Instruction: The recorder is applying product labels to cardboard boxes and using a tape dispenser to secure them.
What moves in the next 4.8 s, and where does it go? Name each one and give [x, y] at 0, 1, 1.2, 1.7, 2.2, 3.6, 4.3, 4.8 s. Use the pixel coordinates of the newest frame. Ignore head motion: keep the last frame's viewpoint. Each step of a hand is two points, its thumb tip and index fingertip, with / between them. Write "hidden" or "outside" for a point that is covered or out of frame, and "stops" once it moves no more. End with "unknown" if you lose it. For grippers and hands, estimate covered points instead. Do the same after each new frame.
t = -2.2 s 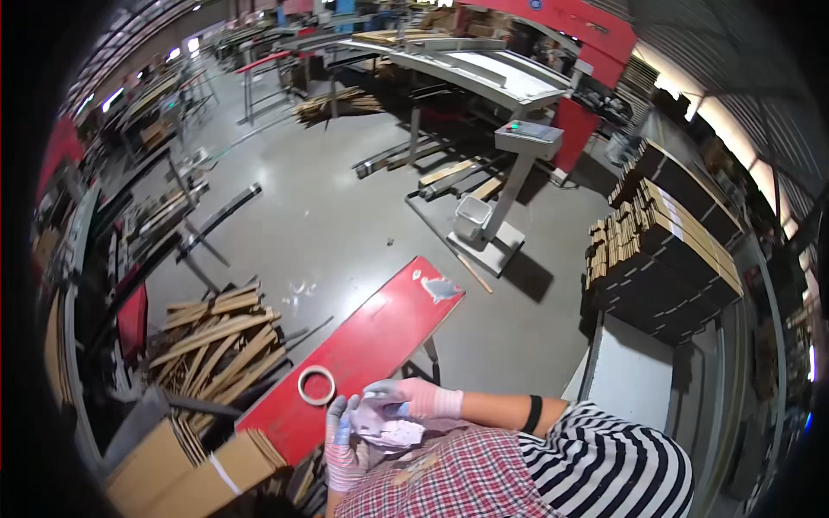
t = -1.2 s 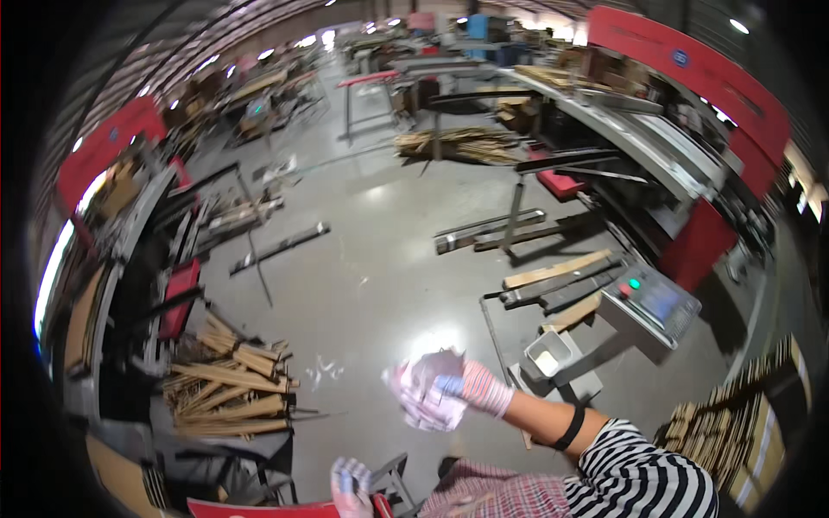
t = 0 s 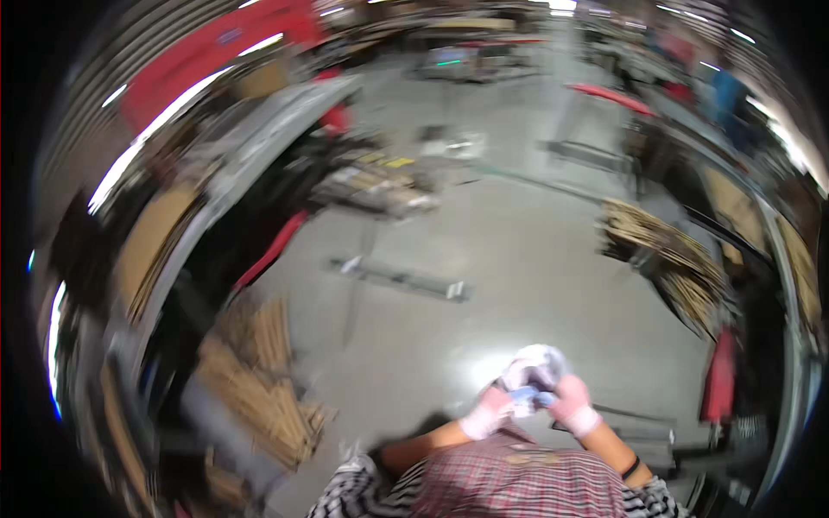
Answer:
stack of white paper labels: [532, 376] [529, 105] [520, 88] [527, 55] [530, 37] hidden [677, 89] [701, 110]
left hand: [538, 389]/[542, 376] [523, 101]/[527, 103] [519, 86]/[524, 89] [507, 64]/[510, 62] [527, 39]/[527, 38] [621, 65]/[623, 67] [679, 89]/[680, 91] [702, 112]/[702, 113]
right hand: [536, 397]/[533, 369] [543, 102]/[545, 102] [568, 111]/[571, 117] [518, 80]/[518, 83] [537, 83]/[540, 87] [618, 71]/[620, 75] [670, 84]/[673, 88] [705, 84]/[708, 84]

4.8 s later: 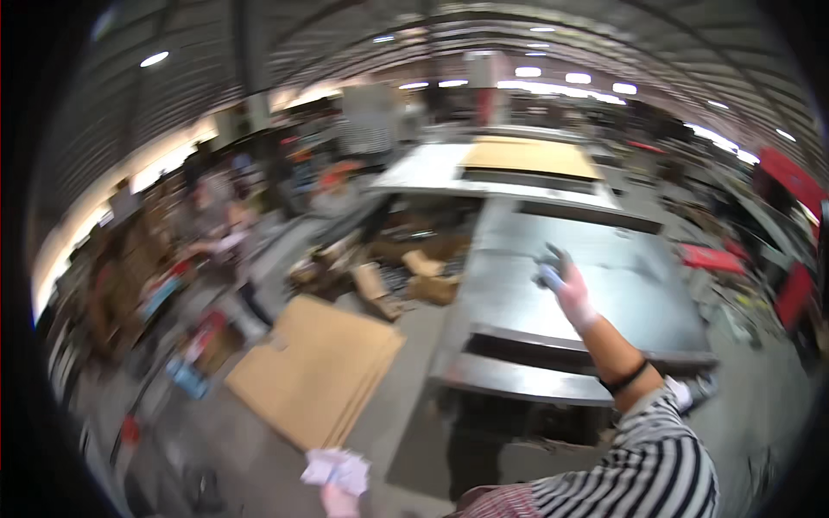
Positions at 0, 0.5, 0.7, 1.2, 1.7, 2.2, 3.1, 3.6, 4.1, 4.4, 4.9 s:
stack of white paper labels: [335, 470] [312, 442] [294, 402] [275, 342] [277, 335] [302, 377] [268, 429] [217, 404] [209, 474] [174, 376] [173, 316]
left hand: [343, 459]/[350, 451] [311, 442]/[313, 437] [297, 400]/[301, 394] [274, 340]/[280, 334] [280, 332]/[284, 327] [332, 384]/[338, 371] [294, 440]/[304, 431] [229, 411]/[233, 407] [224, 486]/[223, 482] [183, 387]/[185, 388] [190, 339]/[195, 335]
right hand: [544, 271]/[549, 246] [653, 201]/[653, 196] [652, 206]/[653, 200] [601, 226]/[605, 220] [510, 292]/[510, 288] [333, 435]/[349, 425] [249, 454]/[251, 446] [430, 485]/[427, 480] [318, 417]/[328, 420] [249, 386]/[260, 388] [185, 330]/[188, 331]

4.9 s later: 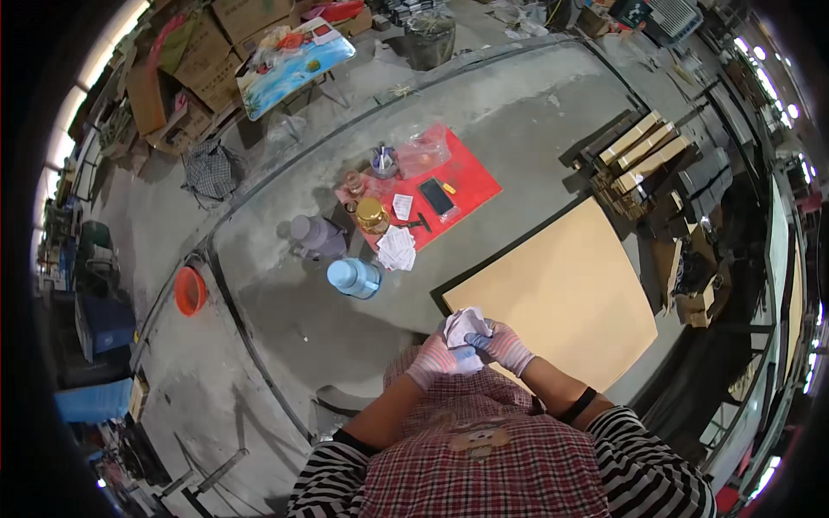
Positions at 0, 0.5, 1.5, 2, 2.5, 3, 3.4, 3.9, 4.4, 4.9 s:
stack of white paper labels: [465, 338] [486, 213] [458, 185] [458, 185] [458, 185] [458, 185] hidden hidden hidden hidden
stack of white paper labels: [396, 247] [396, 247] [399, 251] [408, 264] [392, 243] [507, 296] [579, 461] outside outside outside
left hand: [477, 356]/[468, 319] [401, 268]/[389, 265] [393, 268]/[384, 264] [404, 274]/[397, 271] [391, 255]/[386, 251] [484, 310]/[495, 302] [554, 446]/[563, 444] outside outside outside
right hand: [468, 340]/[467, 329] [502, 231]/[508, 222] [467, 259]/[478, 251] [450, 282]/[454, 272] [444, 289]/[448, 286] [491, 324]/[505, 300] [552, 456]/[567, 441] outside/[601, 514] outside outside

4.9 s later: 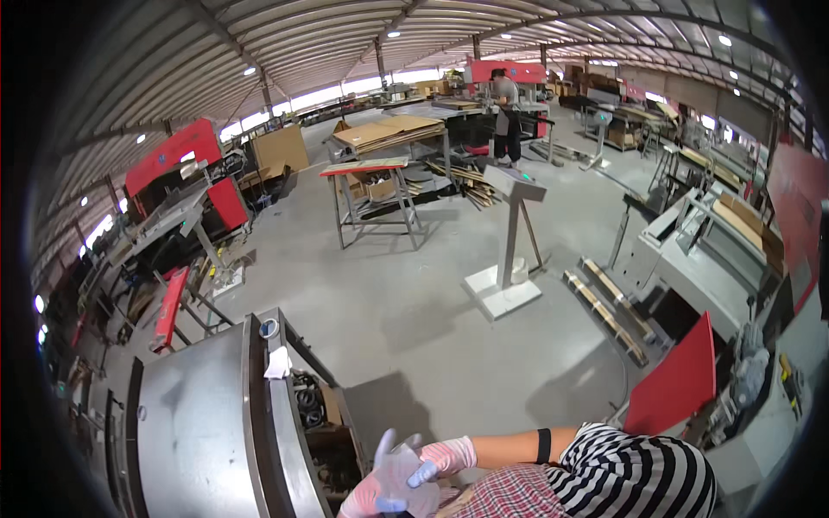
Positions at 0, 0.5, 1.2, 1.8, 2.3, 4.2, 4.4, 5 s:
stack of white paper labels: [404, 479] [374, 276] [301, 209] [229, 219] [210, 230] [100, 339] [97, 342] [77, 359]
left hand: [398, 501]/[384, 428] [362, 271]/[373, 247] [300, 203]/[300, 195] [218, 250]/[217, 257] [179, 278]/[177, 286] [107, 387]/[109, 392] [96, 389]/[97, 392] [88, 397]/[90, 399]
right hand: [411, 485]/[396, 486] [382, 295]/[374, 296] [309, 217]/[304, 215] [229, 215]/[227, 220] [209, 230]/[209, 233] [100, 337]/[101, 339] [96, 341]/[97, 343] [77, 357]/[77, 359]

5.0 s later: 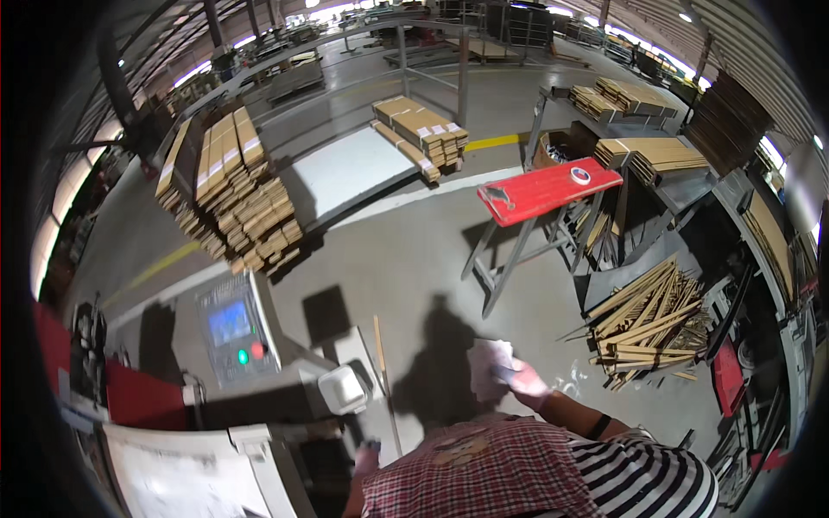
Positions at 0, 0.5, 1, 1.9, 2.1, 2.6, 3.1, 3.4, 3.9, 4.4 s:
stack of white paper labels: [490, 369] [448, 211] [448, 126] [531, 95] [549, 91] [578, 96] [576, 100] [579, 107] [576, 104] [579, 97]
single white label with red print: hidden hidden hidden [540, 101] [553, 100] [582, 103] [619, 121] [621, 129] [620, 141] [616, 123]
left hand: [384, 426]/[381, 421] [434, 202]/[442, 203] [447, 123]/[455, 127] [532, 94]/[536, 99] [548, 90]/[552, 96] [578, 97]/[582, 102] [577, 99]/[578, 102] [581, 105]/[582, 110] [577, 104]/[579, 110] [580, 96]/[582, 99]
right hand: [502, 367]/[492, 364] [455, 219]/[452, 217] [452, 132]/[459, 139] [539, 97]/[542, 102] [555, 98]/[557, 102] [583, 100]/[587, 106] [620, 120]/[621, 123] [623, 127]/[623, 130] [622, 142]/[621, 144] [618, 121]/[621, 128]

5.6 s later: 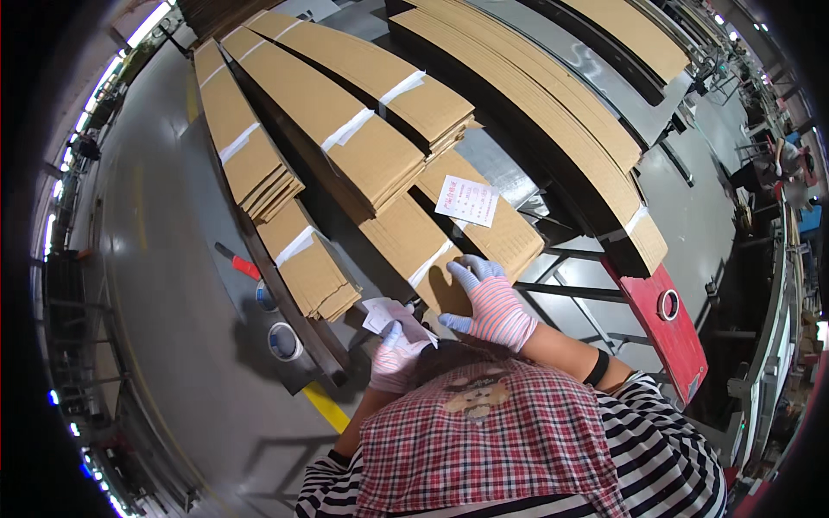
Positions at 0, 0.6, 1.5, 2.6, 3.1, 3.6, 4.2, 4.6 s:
stack of white paper labels: [395, 322] [287, 304] [348, 360] [273, 326] [261, 306] stops
single white label with red print: hidden hidden hidden [308, 319] [357, 314] [359, 302] [359, 302] hidden
roll of clear tape: [667, 304] [667, 304] [667, 304] [667, 304] [667, 304] [667, 304] [644, 327] [518, 277]
left hand: [381, 322]/[399, 305] [296, 302]/[294, 279] [360, 358]/[365, 330] [294, 325]/[294, 306] [270, 302]/[266, 291] [253, 302]/[234, 292] [412, 298]/[401, 275] [461, 209]/[466, 189]
right hand: [450, 317]/[460, 263] [331, 281]/[347, 232] [380, 351]/[398, 334] [330, 327]/[352, 303] [402, 305]/[395, 282] [589, 327]/[603, 309] [642, 330]/[642, 318] [539, 256]/[510, 253]

